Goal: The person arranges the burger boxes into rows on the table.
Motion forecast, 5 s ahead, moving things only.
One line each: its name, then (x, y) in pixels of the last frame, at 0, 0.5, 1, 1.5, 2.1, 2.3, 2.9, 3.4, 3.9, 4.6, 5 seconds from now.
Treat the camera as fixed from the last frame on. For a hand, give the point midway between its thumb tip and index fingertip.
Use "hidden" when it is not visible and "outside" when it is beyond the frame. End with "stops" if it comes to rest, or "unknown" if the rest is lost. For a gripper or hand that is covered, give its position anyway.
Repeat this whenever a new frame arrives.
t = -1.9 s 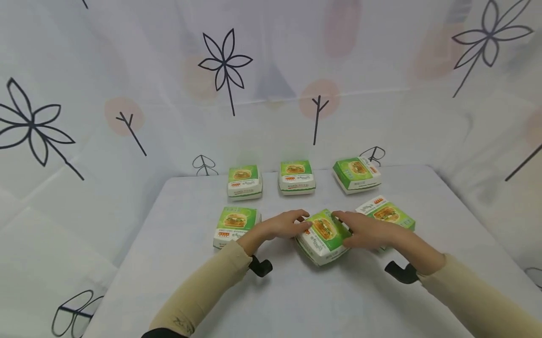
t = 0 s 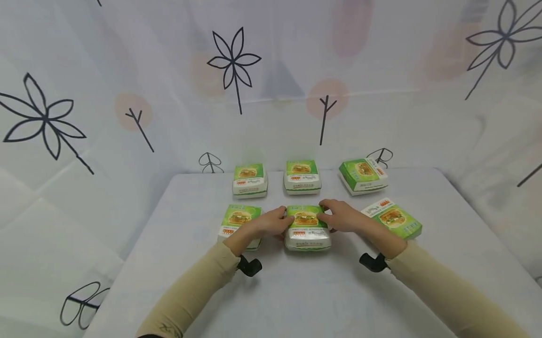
left hand: (300, 217) (296, 206) (313, 190) (331, 186) (348, 179) (352, 180) (357, 178) (354, 178) (354, 177) (357, 181) (354, 178)
right hand: (326, 211) (331, 208) (356, 193) (366, 175) (376, 156) (381, 157) (383, 166) (383, 172) (385, 175) (386, 176) (382, 176)

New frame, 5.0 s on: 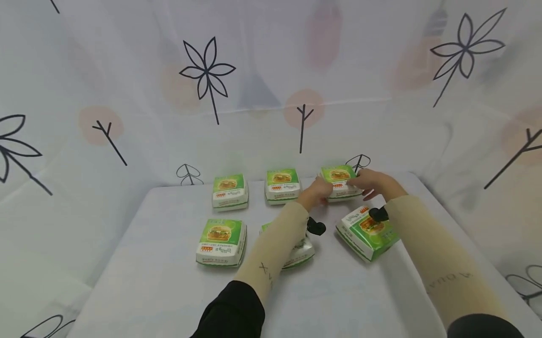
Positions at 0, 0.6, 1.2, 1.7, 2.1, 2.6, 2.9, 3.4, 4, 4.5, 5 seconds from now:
left hand: (334, 184) (328, 179) (349, 192) (359, 215) (359, 216) (357, 218) (362, 217) (363, 230) (357, 228) (354, 220) (352, 220)
right hand: (360, 182) (358, 180) (377, 195) (387, 214) (388, 223) (383, 212) (384, 219) (382, 215) (384, 220) (387, 225) (385, 225)

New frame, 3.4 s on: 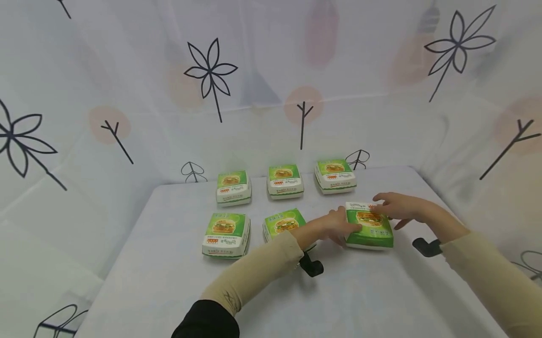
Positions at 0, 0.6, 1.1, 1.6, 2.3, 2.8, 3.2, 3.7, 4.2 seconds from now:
green and white burger box: (368, 226) (365, 227) (365, 225) (364, 224) (363, 224) (362, 225) (362, 224) (362, 223) (357, 216)
left hand: (362, 222) (357, 220) (353, 212) (352, 212) (357, 226) (353, 226) (349, 220) (347, 220) (345, 214)

